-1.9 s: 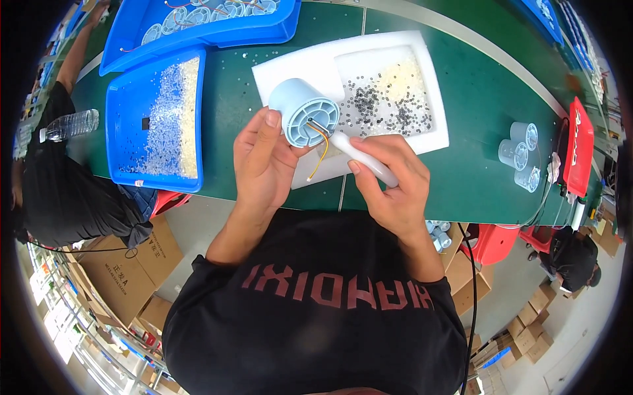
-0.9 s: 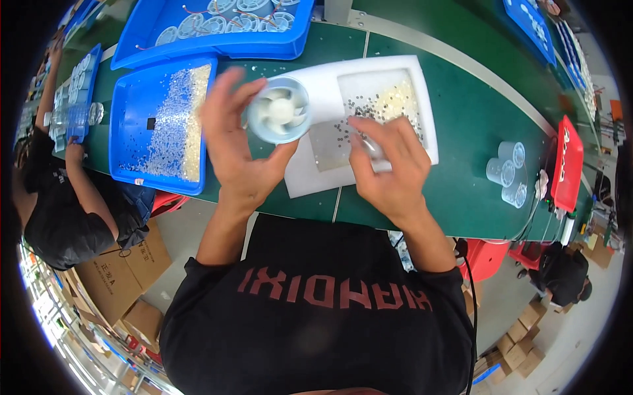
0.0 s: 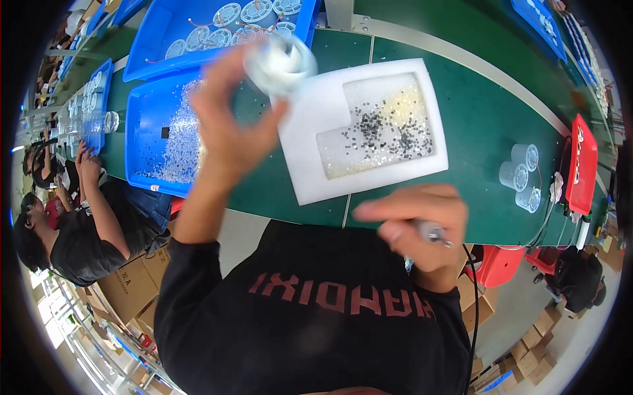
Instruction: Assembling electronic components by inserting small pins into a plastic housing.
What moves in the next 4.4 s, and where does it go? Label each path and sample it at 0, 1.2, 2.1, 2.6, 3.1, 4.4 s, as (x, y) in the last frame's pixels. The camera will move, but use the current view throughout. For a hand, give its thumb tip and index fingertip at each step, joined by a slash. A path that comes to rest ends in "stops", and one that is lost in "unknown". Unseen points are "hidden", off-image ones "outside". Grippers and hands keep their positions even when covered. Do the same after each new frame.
white pen-shaped insertion tool: (430, 232) (451, 172) (431, 228) (428, 220) (429, 155) (427, 153)
light blue plastic fan housing: (513, 176) (315, 130) (280, 122) (281, 123) (281, 125) (282, 129)
left hand: (282, 87)/(252, 41) (312, 155)/(298, 108) (233, 127)/(270, 100) (233, 129)/(272, 101) (237, 132)/(276, 105) (235, 134)/(275, 105)
right hand: (393, 211)/(379, 183) (434, 186)/(446, 144) (418, 207)/(414, 207) (406, 203)/(409, 203) (403, 143)/(409, 141) (404, 144)/(428, 141)

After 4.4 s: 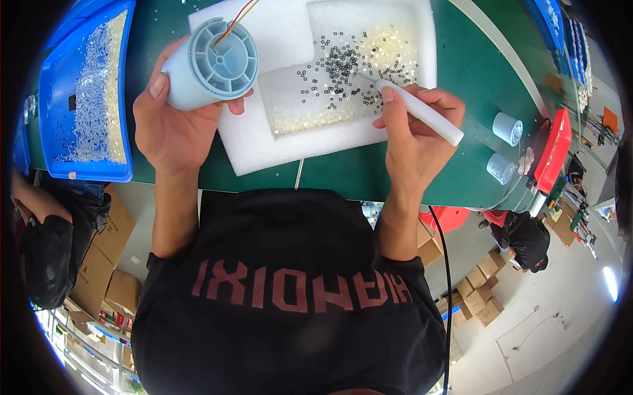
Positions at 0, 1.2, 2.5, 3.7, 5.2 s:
white pen-shaped insertion tool: (415, 109) (403, 122) (324, 81) (338, 149) (428, 170)
light blue plastic fan housing: (211, 65) (259, 56) (259, 46) (303, 28) hidden
left hand: (140, 85)/(200, 31) (199, 68)/(232, 38) (222, 50)/(243, 48) (290, 63)/outside unknown
right hand: (387, 91)/(416, 93) (395, 125)/(410, 109) (312, 90)/(323, 85) (317, 147)/(298, 87) (415, 160)/(426, 142)

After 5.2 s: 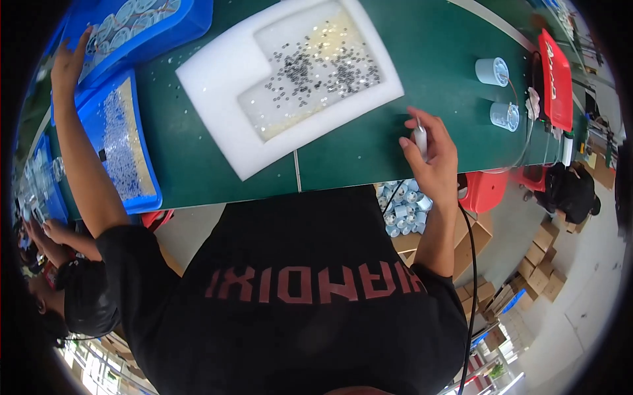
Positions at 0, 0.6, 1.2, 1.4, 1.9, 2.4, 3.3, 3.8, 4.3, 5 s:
white pen-shaped insertion tool: (420, 140) (499, 81) (359, 90) (364, 64) (326, 84) (322, 87) (324, 80) (319, 115) (311, 121) (313, 113)
light blue plastic fan housing: (492, 71) (488, 71) (169, 117) (175, 119) (175, 130) (174, 131) (195, 120) (216, 92) (232, 96) (234, 92)
left hand: (86, 34)/(68, 42) (317, 149)/(332, 92) (141, 133)/(177, 86) (148, 127)/(182, 87) (142, 139)/(187, 95) (139, 139)/(187, 97) (149, 134)/(202, 93) (195, 106)/(204, 91) (210, 110)/(218, 97) (229, 114)/(213, 94)
right hand: (406, 135)/(408, 114) (485, 72)/(496, 73) (356, 141)/(336, 73) (336, 101)/(326, 41) (299, 81)/(299, 62) (296, 86)/(297, 66) (327, 88)/(326, 67) (320, 124)/(313, 94) (317, 132)/(306, 105) (326, 125)/(301, 102)

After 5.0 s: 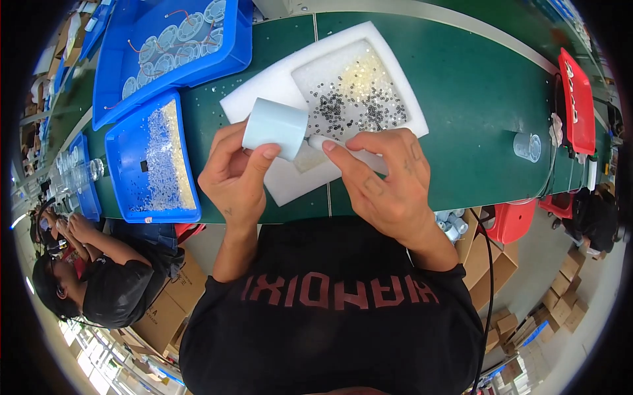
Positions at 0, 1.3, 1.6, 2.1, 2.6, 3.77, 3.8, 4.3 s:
white pen-shaped insertion tool: (346, 152) (362, 173) (310, 165) (344, 180) (514, 179) (505, 271) (501, 271) (526, 150)
light blue plastic fan housing: (276, 128) (260, 113) (252, 103) (255, 109) (117, 56) hidden hidden hidden
light blue plastic fan housing: (527, 147) (527, 147) (527, 147) (527, 147) (527, 147) (527, 147) (527, 147) (523, 128)
left hand: (270, 147)/(257, 127) (276, 130)/(230, 90) (263, 128)/(231, 91) (261, 125)/(230, 89) (120, 47)/(102, 55) (159, 2)/(167, 1) outside (176, 18)/(168, 1)
right hand: (358, 162)/(335, 143) (348, 143)/(319, 112) (317, 165)/(271, 134) (311, 195)/(268, 149) (492, 167)/(493, 148) (509, 259)/(512, 256) (507, 256)/(511, 252) (514, 140)/(526, 136)

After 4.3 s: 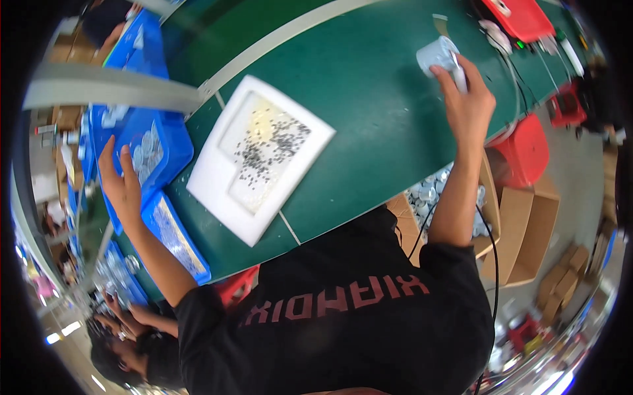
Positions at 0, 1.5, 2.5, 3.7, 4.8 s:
white pen-shaped insertion tool: (459, 77) (308, 132) (297, 125) (264, 180) (216, 149)
light blue plastic fan housing: (437, 57) (211, 211) (212, 205) (215, 181) (188, 149)
left hand: (130, 145)/(122, 133) (176, 238)/(198, 190) (175, 227)/(203, 184) (199, 191)/(211, 178) (180, 156)/(183, 154)
right hand: (437, 76)/(451, 63) (287, 141)/(290, 131) (287, 137)/(300, 95) (270, 186)/(251, 167) (213, 155)/(222, 147)

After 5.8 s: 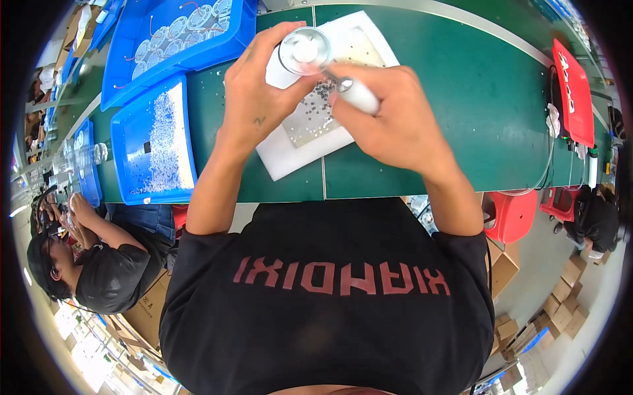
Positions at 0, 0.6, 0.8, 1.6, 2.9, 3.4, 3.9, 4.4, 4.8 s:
white pen-shaped insertion tool: (356, 94) (473, 111) (456, 108) (386, 186) (438, 242) (452, 233) (470, 246) (465, 234) (458, 221)
light blue plastic fan housing: (304, 52) (197, 56) (191, 80) (157, 51) hidden hidden hidden hidden hidden
light blue plastic fan housing: hidden hidden hidden hidden hidden hidden (477, 221) (453, 77) (509, 158)
light blue plastic fan housing: hidden hidden hidden hidden hidden hidden (459, 234) (462, 115) (489, 163)
left hand: (312, 72)/(300, 25) (220, 69)/(170, 44) (206, 89)/(163, 62) (176, 60)/(138, 33) (343, 97)/(346, 77) (434, 181)/(435, 170) (474, 226)/(496, 189) (427, 55)/(413, 24) (489, 234)/(512, 195)
right hand: (340, 99)/(316, 59) (422, 86)/(404, 68) (403, 93)/(384, 69) (352, 188)/(309, 164) (436, 234)/(442, 237) (445, 217)/(454, 222) (470, 227)/(470, 225) (449, 127)/(456, 123) (469, 198)/(475, 195)

